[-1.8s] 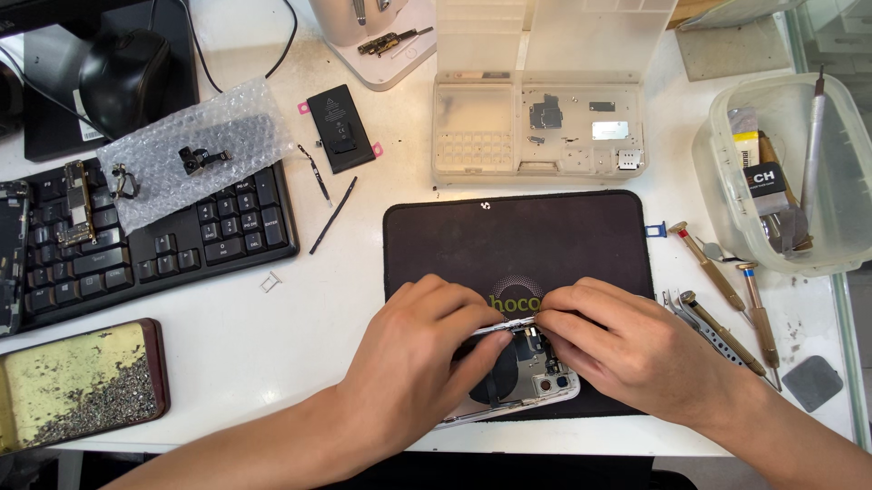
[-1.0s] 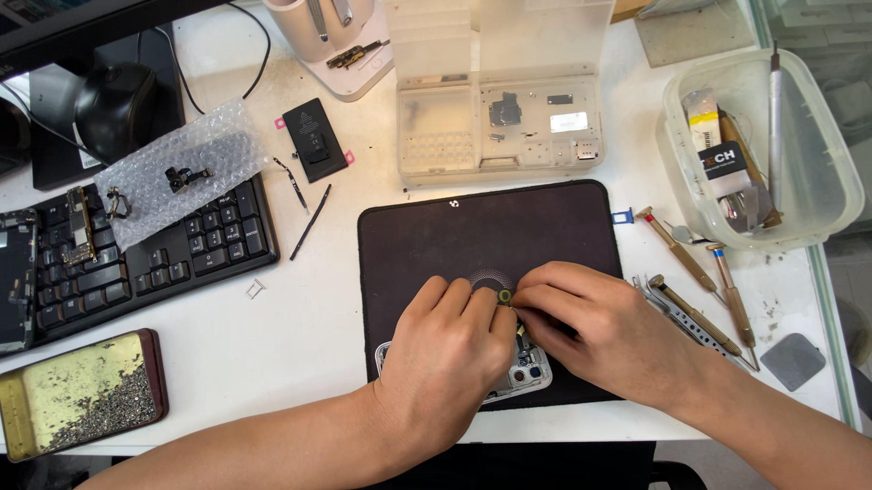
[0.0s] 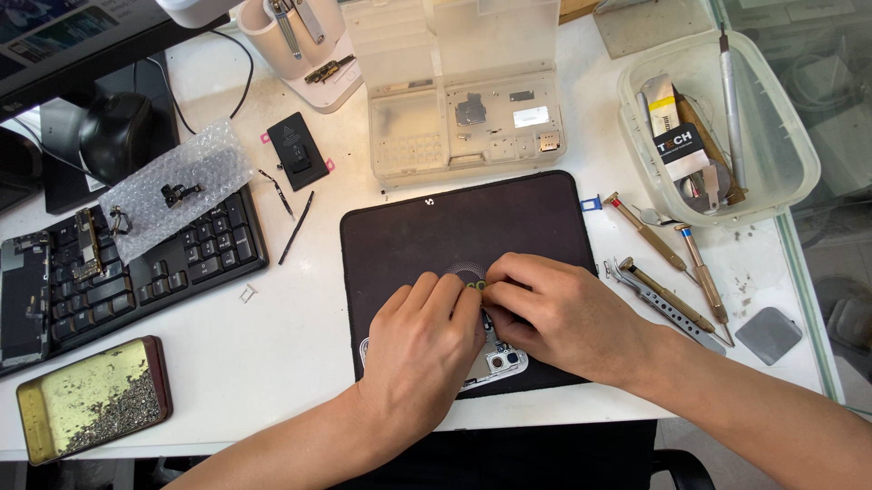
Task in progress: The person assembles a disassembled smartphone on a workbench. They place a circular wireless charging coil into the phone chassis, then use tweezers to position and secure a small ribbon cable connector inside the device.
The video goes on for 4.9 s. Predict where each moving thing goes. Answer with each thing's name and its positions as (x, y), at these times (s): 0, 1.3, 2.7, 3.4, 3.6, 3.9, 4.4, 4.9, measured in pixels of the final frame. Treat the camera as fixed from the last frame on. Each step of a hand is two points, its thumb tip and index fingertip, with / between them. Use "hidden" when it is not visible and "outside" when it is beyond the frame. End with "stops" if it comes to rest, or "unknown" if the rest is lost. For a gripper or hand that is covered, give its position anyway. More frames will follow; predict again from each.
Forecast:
open white smartphone chassis: (443, 353) (438, 350) (433, 357) stops
left hand: (473, 322)/(463, 321) (466, 318)/(459, 323) (465, 319)/(455, 321) (438, 351)/(447, 318) (434, 358)/(445, 319) (446, 390)/(431, 329) (461, 407)/(441, 332) (464, 403)/(446, 338)
right hand: (498, 322)/(492, 304) (495, 321)/(490, 305) (480, 319)/(483, 300) (480, 321)/(477, 305) (477, 321)/(475, 307) (477, 321)/(475, 307) (491, 339)/(465, 315) (489, 337)/(466, 310)

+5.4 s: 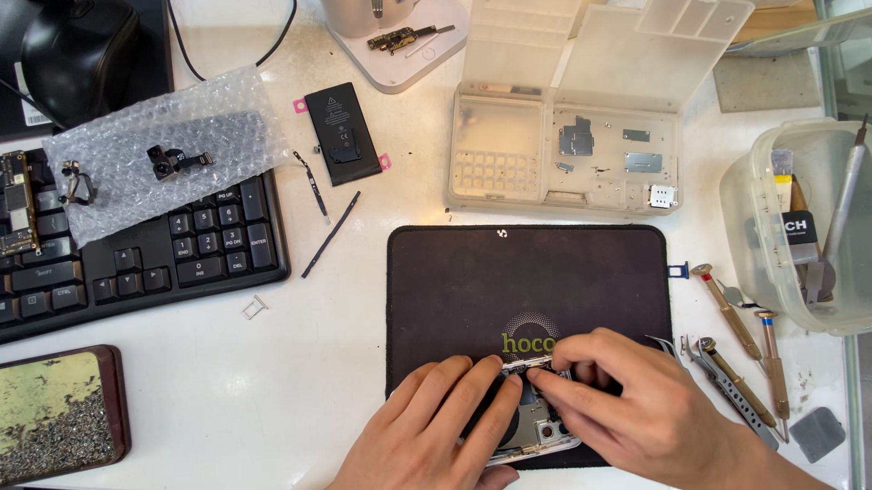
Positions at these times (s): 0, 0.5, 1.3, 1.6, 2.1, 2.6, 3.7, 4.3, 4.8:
left hand: (518, 477)/(507, 385) (522, 474)/(515, 380) (523, 472)/(515, 382) (521, 474)/(514, 381) (519, 471)/(513, 383) (510, 464)/(514, 379) (515, 473)/(520, 379) (499, 401)/(517, 386) (528, 387)/(526, 389)
right hand: (558, 403)/(537, 373) (554, 404)/(545, 377) (556, 404)/(546, 375) (558, 376)/(553, 355) (550, 374)/(552, 355) (548, 373)/(547, 355) (545, 373)/(545, 355) (550, 374)/(552, 356) (553, 366)/(552, 351)

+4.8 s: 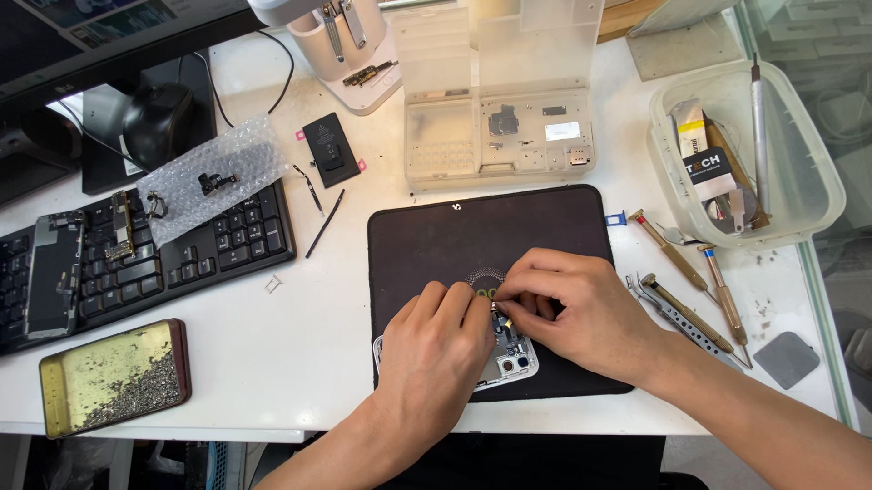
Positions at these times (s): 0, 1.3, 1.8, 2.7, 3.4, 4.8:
left hand: (482, 330)/(476, 328) (478, 333)/(474, 324) (478, 328)/(474, 327) (484, 317)/(474, 323) (483, 316)/(472, 325) (475, 321)/(467, 311)

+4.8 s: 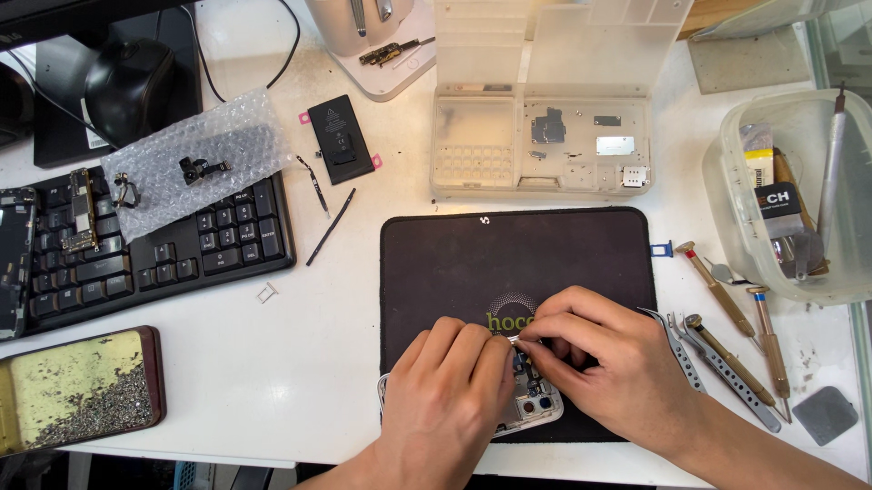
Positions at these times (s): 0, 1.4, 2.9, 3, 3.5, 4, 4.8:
left hand: (506, 362)/(498, 352) (478, 396)/(490, 361) (483, 395)/(492, 358) (481, 397)/(492, 356) (487, 398)/(496, 361) (484, 400)/(496, 366) (473, 398)/(482, 355)
right hand: (526, 349)/(529, 333) (524, 352)/(523, 339) (526, 356)/(525, 345) (527, 356)/(526, 344) (526, 356)/(525, 345) (527, 358)/(525, 342) (523, 370)/(509, 341)

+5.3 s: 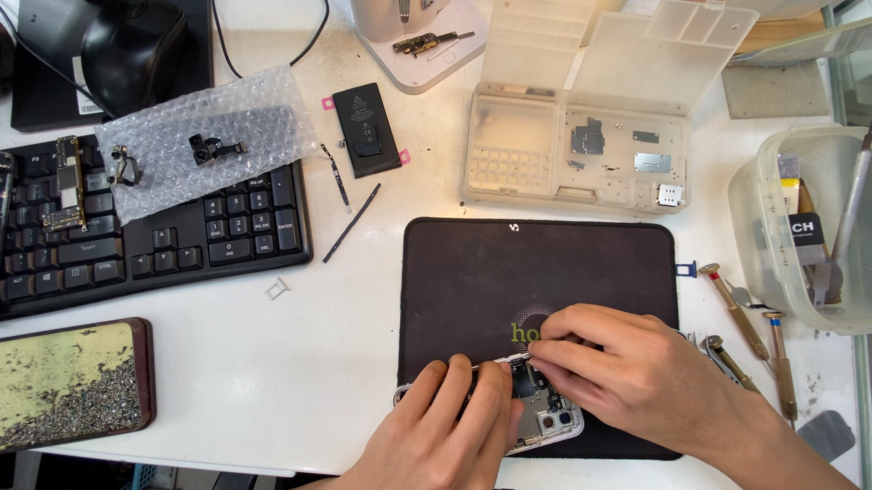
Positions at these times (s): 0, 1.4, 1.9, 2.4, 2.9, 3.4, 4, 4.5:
open white smartphone chassis: (488, 411) (483, 424) (488, 436) (483, 430) stops
left hand: (519, 412)/(489, 385) (516, 388)/(493, 385) (522, 399)/(502, 397) (516, 394)/(495, 389) (513, 392)/(495, 389) (513, 395)/(494, 388) stops
right hand: (543, 374)/(538, 352) (563, 407)/(559, 370) (561, 405)/(549, 383) (550, 396)/(533, 378) (550, 395)/(530, 379) (551, 392)/(529, 377) (551, 393)/(529, 373) (554, 395)/(536, 373)

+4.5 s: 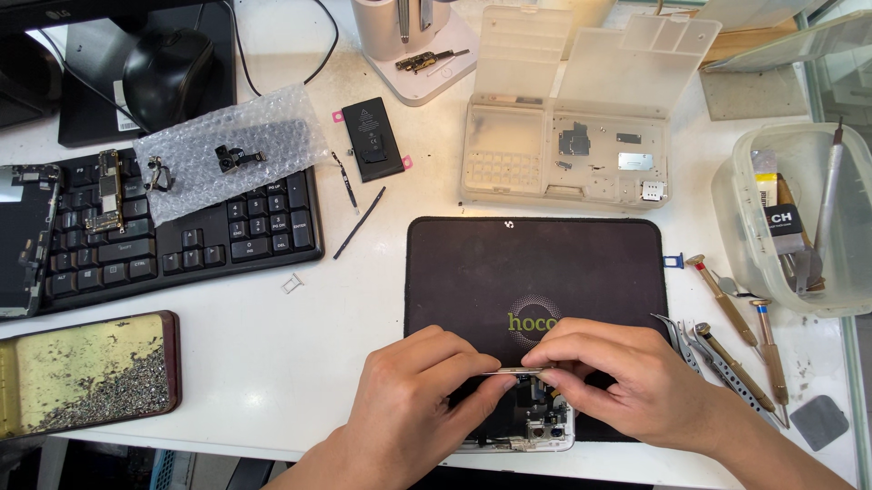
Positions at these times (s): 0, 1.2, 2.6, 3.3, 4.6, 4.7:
left hand: (508, 383)/(493, 370) (509, 376)/(493, 367) (494, 375)/(488, 375) (491, 373)/(490, 372) (486, 368)/(490, 345) (486, 369)/(491, 346)
right hand: (549, 382)/(531, 361) (552, 386)/(541, 359) (551, 367)/(534, 358) (547, 362)/(528, 352) (559, 350)/(538, 347) (559, 352)/(538, 349)

